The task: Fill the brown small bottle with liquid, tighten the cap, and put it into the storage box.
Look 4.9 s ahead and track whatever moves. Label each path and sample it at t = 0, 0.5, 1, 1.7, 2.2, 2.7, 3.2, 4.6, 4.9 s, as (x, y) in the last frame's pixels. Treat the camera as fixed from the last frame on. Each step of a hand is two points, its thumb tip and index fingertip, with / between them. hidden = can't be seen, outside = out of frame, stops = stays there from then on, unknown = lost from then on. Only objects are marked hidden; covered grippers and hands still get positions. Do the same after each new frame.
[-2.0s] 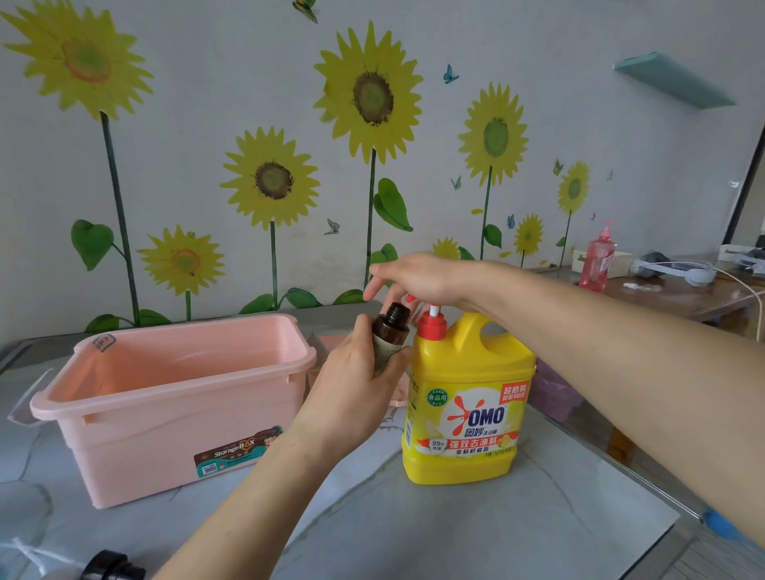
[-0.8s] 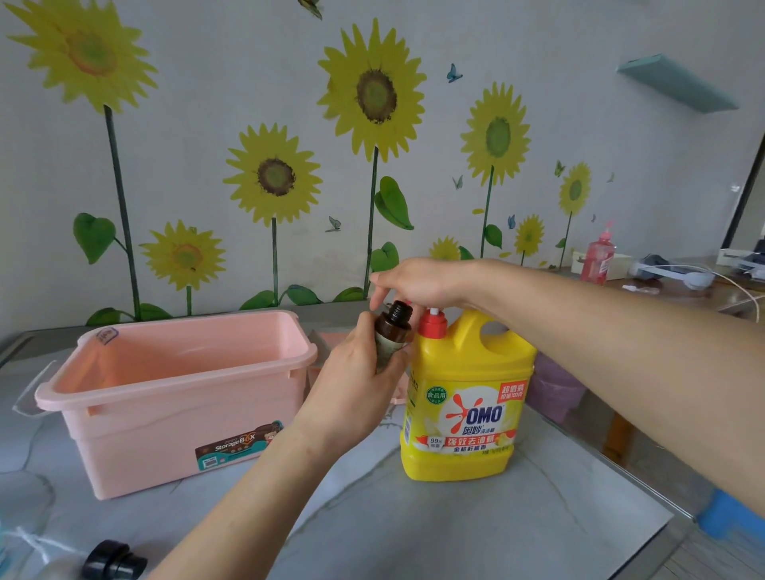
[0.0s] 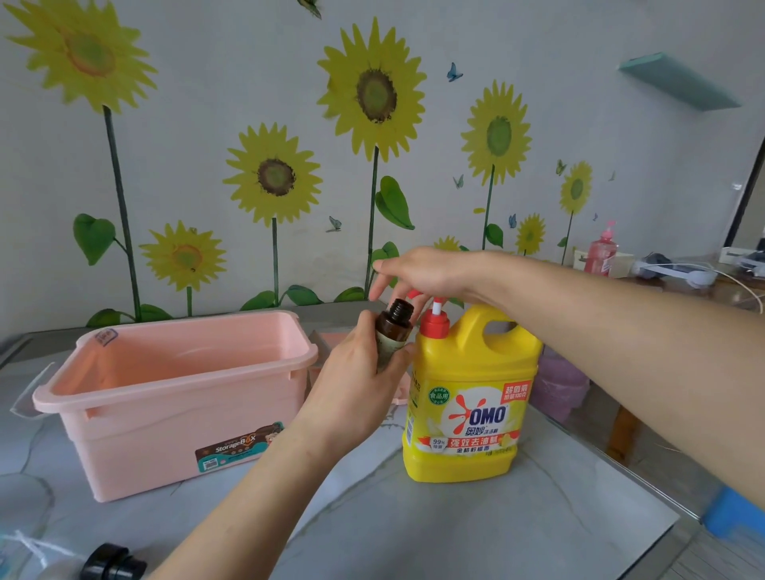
small brown bottle: (386, 346) (382, 348) (386, 352) (384, 349) (385, 345) (384, 347) (387, 350) (386, 351) (366, 361)
left hand: (411, 342)/(392, 344) (407, 342)/(387, 345) (409, 347)/(390, 351) (410, 342)/(390, 347) (409, 340)/(388, 347) (408, 341)/(389, 346) (412, 344)/(391, 350) (413, 339)/(399, 342) (392, 345)/(383, 338)
right hand: (373, 266)/(371, 303) (369, 272)/(369, 306) (365, 277)/(371, 313) (366, 276)/(371, 312) (366, 268)/(369, 304) (367, 277)/(371, 313) (366, 270)/(369, 306) (368, 256)/(371, 297) (347, 233)/(349, 257)

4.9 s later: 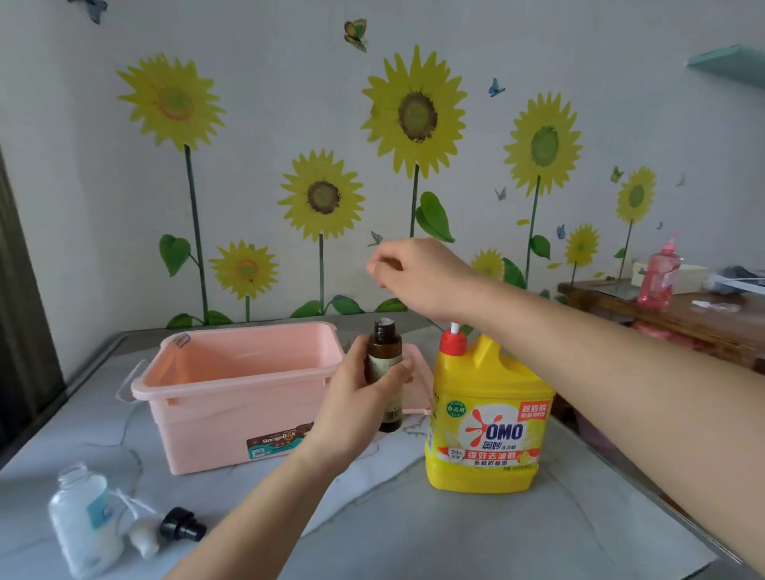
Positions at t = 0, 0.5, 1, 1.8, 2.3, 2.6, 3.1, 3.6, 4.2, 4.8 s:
small brown bottle: (385, 374) (196, 529) (123, 567) (192, 538) (261, 482) (262, 481) (261, 482) (263, 480) (260, 485) (259, 484)
black spray cap with tube: (182, 525) (181, 530) (181, 534) (253, 475) (299, 343) (268, 351) (248, 437) (245, 445) stops
left hand: (409, 361)/(401, 354) (235, 502)/(226, 487) (163, 545)/(155, 533) (220, 526)/(214, 512) (278, 483)/(272, 466) (281, 479)/(271, 468) (276, 483)/(276, 463) (283, 475)/(276, 463) (281, 478)/(279, 458) (281, 478)/(280, 451)
right hand: (372, 260)/(374, 280) (272, 406)/(256, 415) (171, 529)/(188, 500) (263, 467)/(253, 456) (303, 312)/(314, 330) (267, 322)/(284, 337) (243, 412)/(258, 417) (212, 410)/(272, 418) (208, 427)/(280, 424) (216, 430)/(279, 425)

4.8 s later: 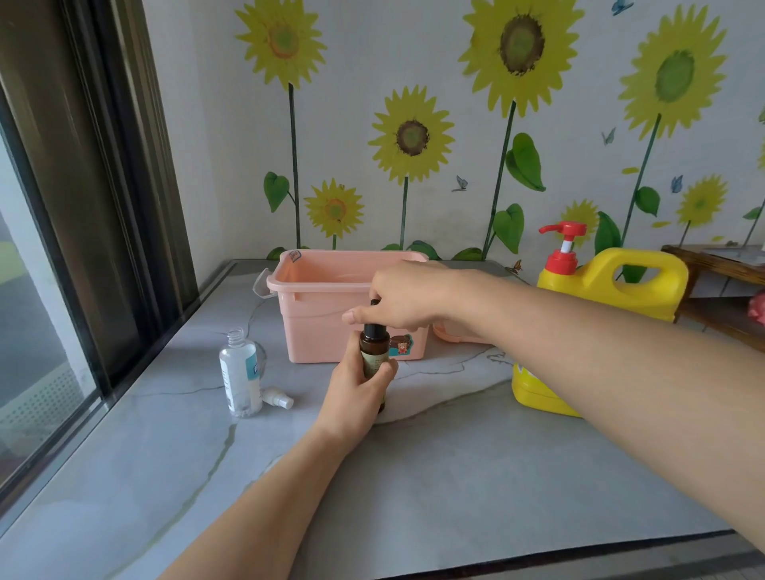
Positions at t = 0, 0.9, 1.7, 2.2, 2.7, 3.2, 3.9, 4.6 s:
small brown bottle: (374, 365) (375, 366) (382, 377) (363, 387) (370, 335) (363, 317) (314, 194) (307, 272)
black spray cap with tube: (374, 322) (375, 319) (378, 302) (392, 303) (416, 274) (413, 281) (355, 163) (307, 246)
left hand: (392, 362)/(392, 341) (387, 362)/(384, 351) (401, 365)/(399, 366) (399, 388)/(394, 377) (402, 351)/(393, 320) (343, 333)/(336, 313) (328, 214)/(310, 207) (276, 268)/(285, 260)
right hand: (344, 313)/(391, 321) (368, 333)/(373, 327) (350, 319)/(341, 326) (346, 319)/(313, 324) (369, 270)/(350, 290) (382, 268)/(358, 297) (354, 137)/(360, 178) (291, 243)/(309, 257)

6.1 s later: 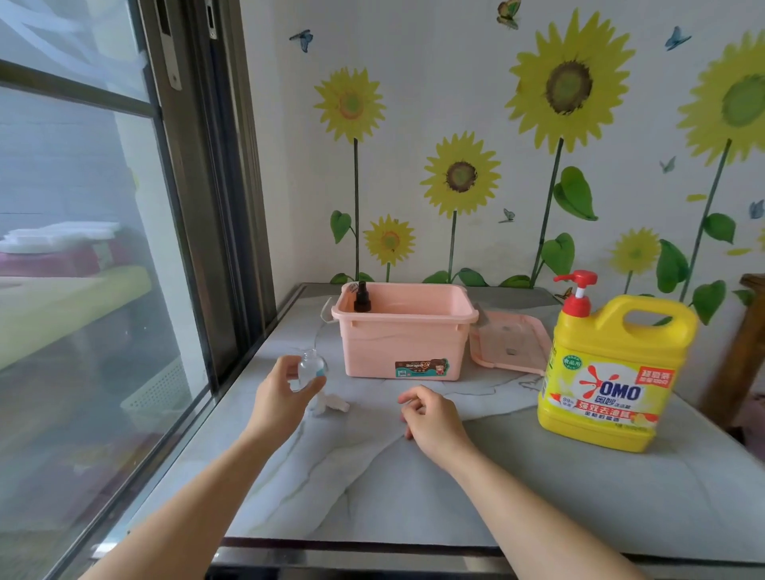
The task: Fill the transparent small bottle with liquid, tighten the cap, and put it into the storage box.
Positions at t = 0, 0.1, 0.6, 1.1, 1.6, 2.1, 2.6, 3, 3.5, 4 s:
small transparent bottle with blue label: (312, 380) (311, 373) (408, 345) (489, 353) (517, 318) (534, 301) (536, 304) (535, 303) stops
left hand: (324, 376)/(308, 363) (323, 368)/(311, 359) (418, 347)/(419, 333) (502, 357)/(503, 334) (529, 323)/(534, 305) (552, 302)/(552, 287) (553, 303)/(552, 289) (552, 302)/(550, 289) (551, 302)/(546, 287) (549, 298)/(541, 284)
right hand: (414, 411)/(400, 407) (413, 411)/(400, 410) (470, 321)/(461, 324) (554, 243)/(552, 259) (541, 241)/(538, 276) (542, 257)/(537, 284) (539, 256)/(537, 285) (536, 257)/(536, 285) (533, 256)/(535, 286) (531, 254)/(532, 282)

